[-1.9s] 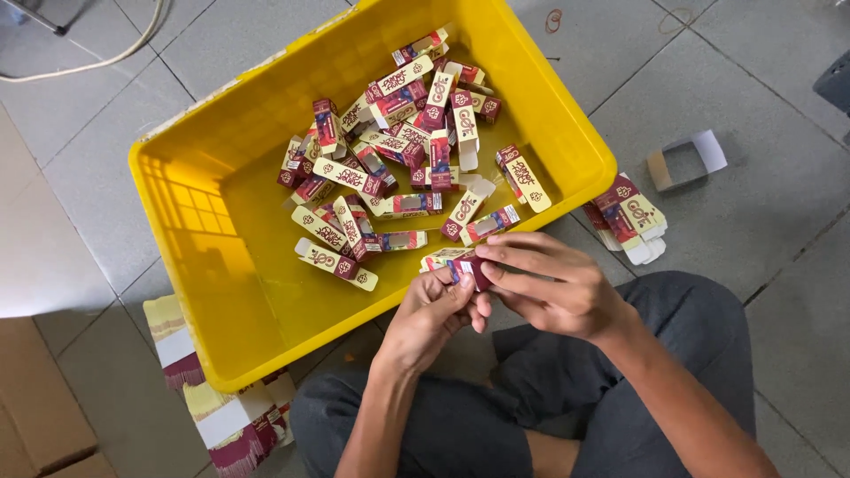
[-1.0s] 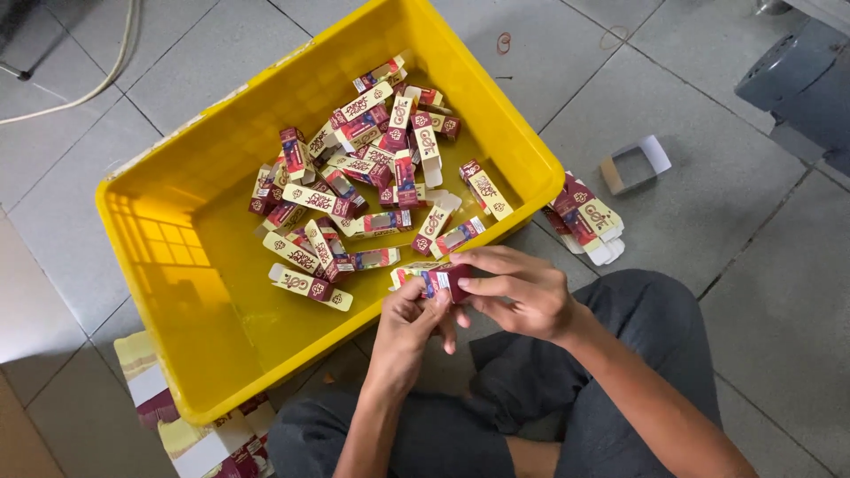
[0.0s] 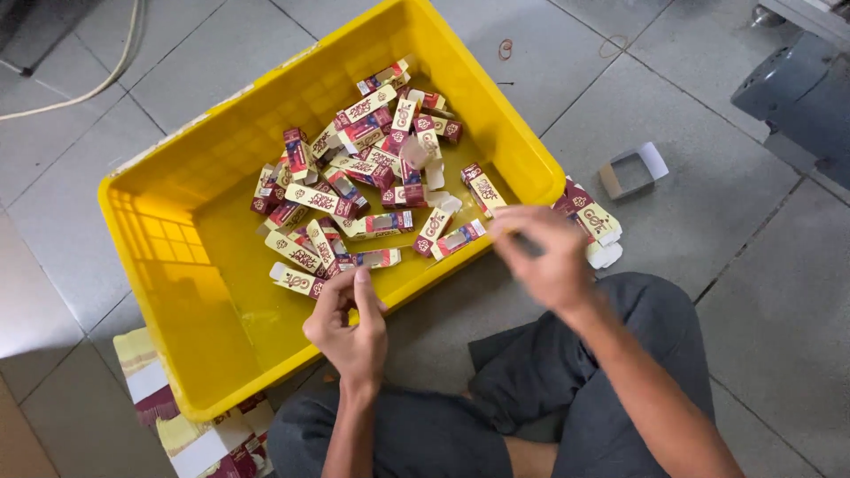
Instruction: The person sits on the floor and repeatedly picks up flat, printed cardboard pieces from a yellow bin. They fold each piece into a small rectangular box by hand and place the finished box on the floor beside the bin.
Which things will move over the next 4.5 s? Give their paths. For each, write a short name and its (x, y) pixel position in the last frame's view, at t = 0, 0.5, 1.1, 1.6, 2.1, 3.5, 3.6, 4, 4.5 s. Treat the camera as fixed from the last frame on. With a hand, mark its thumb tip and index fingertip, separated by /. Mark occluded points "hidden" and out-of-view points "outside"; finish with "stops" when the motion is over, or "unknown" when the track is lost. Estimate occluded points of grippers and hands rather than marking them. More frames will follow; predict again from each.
maroon and cream carton: (413, 159) (422, 128) stops
maroon and cream carton: (591, 219) (579, 210) (579, 214) (589, 166) (434, 224) (390, 181) (391, 176) (388, 184) (398, 196)
left hand: (362, 274)/(367, 268) (343, 266)/(382, 270) (373, 259)/(388, 268) (392, 249)/(401, 249) (464, 254)/(416, 203) (415, 208)/(395, 175) (413, 210)/(394, 175) (403, 197)/(399, 192) (405, 201)/(388, 176)
right hand: (496, 230)/(493, 220) (568, 242)/(608, 208) (589, 229)/(593, 213) (600, 179)/(605, 168) (452, 252)/(458, 253) (400, 213)/(417, 220) (403, 214)/(419, 222) (409, 217)/(409, 202) (424, 215)/(410, 202)

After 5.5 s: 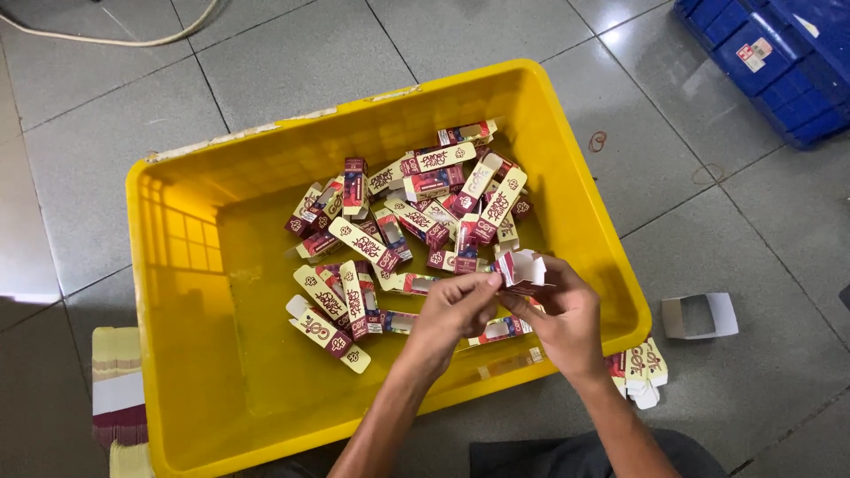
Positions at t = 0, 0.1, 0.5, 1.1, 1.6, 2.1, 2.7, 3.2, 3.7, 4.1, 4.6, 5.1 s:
maroon and cream carton: (519, 274) (514, 276) (513, 286) (508, 287) (507, 291) (499, 287) (496, 289) (501, 293) (497, 288) stops
left hand: (492, 277)/(507, 288) (487, 274)/(500, 291) (488, 278)/(493, 302) (499, 289)/(507, 298) (524, 313)/(524, 304) (509, 307)/(511, 301) (510, 302)/(510, 313) (504, 304)/(512, 311) (508, 300)/(517, 311) (505, 298)/(517, 305) (506, 296)/(515, 305) (502, 292)/(512, 302)
right hand: (499, 303)/(516, 262) (501, 306)/(514, 260) (515, 313)/(515, 269) (523, 304)/(515, 274) (524, 301)/(516, 277) (533, 301)/(506, 275) (512, 311)/(506, 287) (526, 311)/(517, 291) (535, 293)/(528, 280) (530, 292)/(529, 289) stops

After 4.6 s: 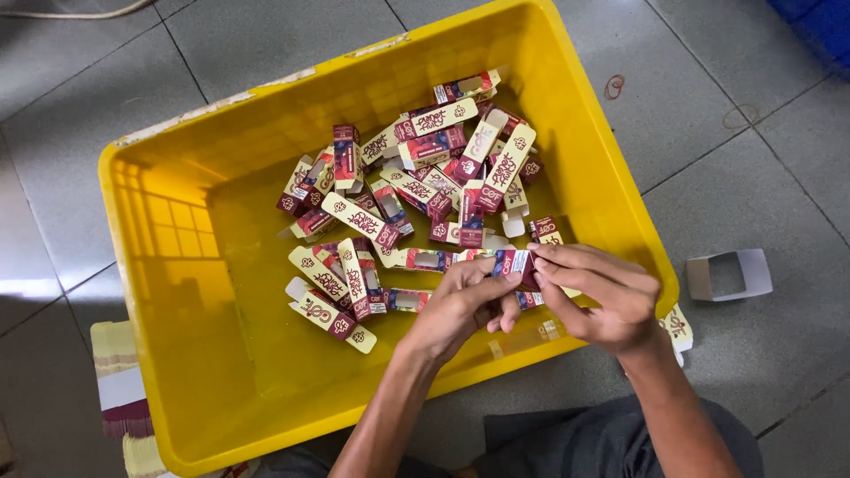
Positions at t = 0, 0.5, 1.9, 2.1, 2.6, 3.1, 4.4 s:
maroon and cream carton: (507, 264) (500, 264) (490, 262) (491, 262) (501, 221) (512, 198) (512, 198)
maroon and cream carton: (675, 328) (675, 328) (675, 328) (675, 328) (675, 328) (675, 328) (582, 265)
left hand: (513, 275)/(524, 283) (508, 270)/(520, 280) (499, 270)/(505, 274) (498, 271)/(506, 271) (440, 235)/(459, 241) (448, 241)/(459, 265) (481, 248)/(488, 250)
right hand: (541, 268)/(539, 270) (537, 271)/(536, 270) (515, 278)/(515, 269) (513, 280)/(512, 268) (522, 264)/(560, 214) (708, 265)/(708, 255) (548, 304)/(594, 242)

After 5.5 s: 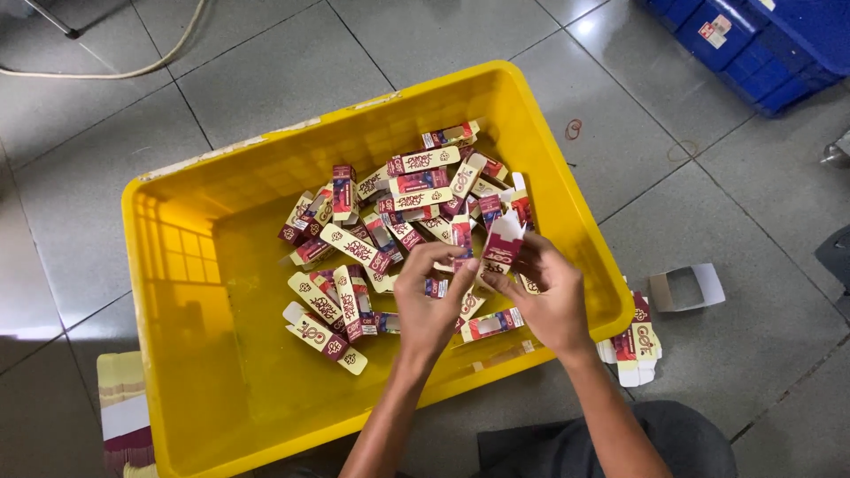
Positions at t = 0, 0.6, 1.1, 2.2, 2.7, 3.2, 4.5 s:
maroon and cream carton: (499, 252) (481, 272) (475, 274) (486, 271) (483, 272) stops
left hand: (477, 266)/(466, 255) (470, 275)/(462, 300) (469, 283)/(478, 297) (488, 277)/(496, 290) (480, 284)/(498, 293) (481, 300)/(490, 306) (473, 281)/(495, 294)
right hand: (484, 277)/(502, 240) (485, 300)/(478, 253) (482, 296)/(481, 267) (495, 292)/(491, 266) (507, 291)/(488, 269) (497, 301)/(496, 282) (505, 292)/(500, 279)

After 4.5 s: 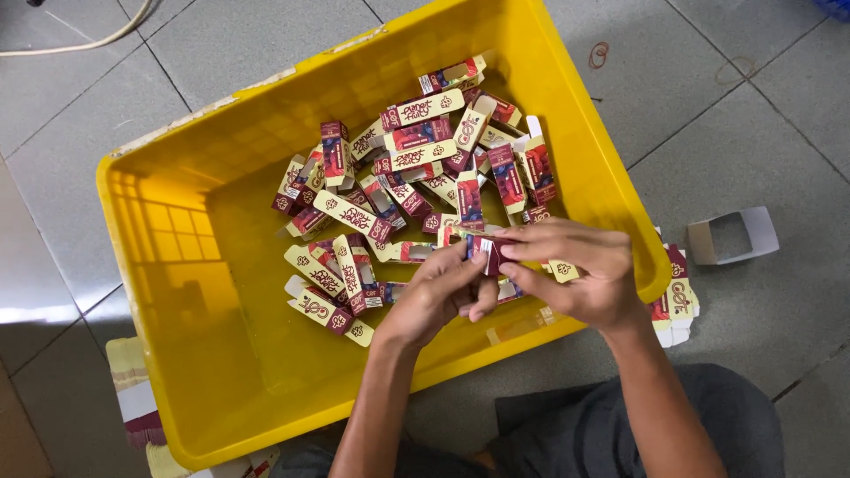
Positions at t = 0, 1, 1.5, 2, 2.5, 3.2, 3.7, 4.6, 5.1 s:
maroon and cream carton: (481, 248) (482, 255) (480, 250) (473, 240) (467, 236) (473, 245) (476, 250) (473, 246) (467, 253)
left hand: (475, 252)/(503, 264) (477, 251)/(475, 275) (473, 245)/(474, 265) (461, 237)/(464, 252) (460, 234)/(463, 253) (478, 253)/(485, 270) (480, 260)/(481, 276) (483, 253)/(486, 270) (468, 258)/(473, 276)
right hand: (511, 266)/(504, 253) (504, 253)/(501, 253) (511, 264)/(500, 247) (490, 257)/(483, 239) (488, 253)/(484, 242) (506, 263)/(498, 221) (510, 267)/(498, 232) (501, 246)/(502, 233) (488, 250)/(486, 231)

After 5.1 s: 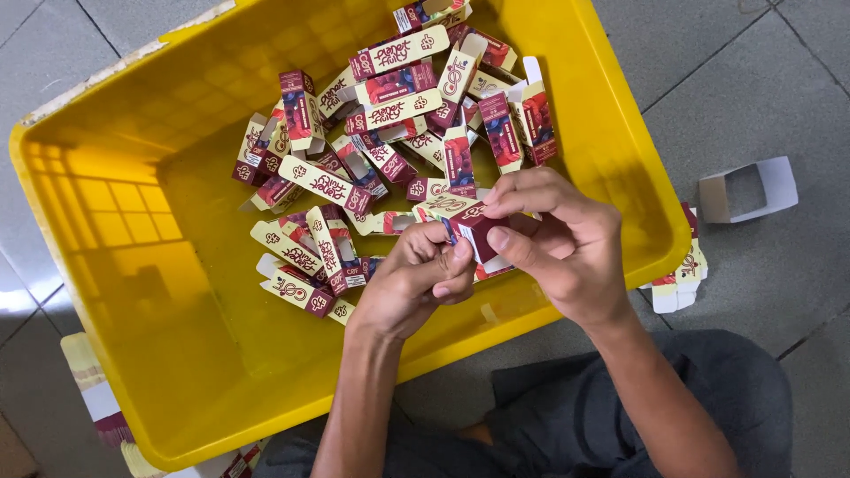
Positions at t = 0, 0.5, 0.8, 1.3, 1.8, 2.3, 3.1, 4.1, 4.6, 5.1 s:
maroon and cream carton: (465, 224) (495, 221) (425, 110) (431, 165) stops
maroon and cream carton: (684, 262) (684, 262) (684, 262) (687, 243) (712, 251) (598, 297) (439, 288) (444, 256) (444, 309) (447, 312)
left hand: (468, 237)/(474, 257) (440, 219)/(455, 211) (316, 183)/(369, 195) (381, 196)/(355, 119) (397, 190)/(414, 159) (447, 222)/(464, 216) (442, 270)/(472, 255) (440, 240)/(454, 249) (444, 279)/(451, 290) (445, 300)/(439, 301)
right hand: (492, 231)/(489, 207) (493, 246)/(510, 190) (550, 197)/(562, 142) (656, 264)/(701, 248) (676, 272)/(724, 250) (552, 257)/(577, 263) (477, 301)/(476, 212) (469, 274)/(474, 223) (481, 313)/(468, 245) (497, 319)/(464, 248)

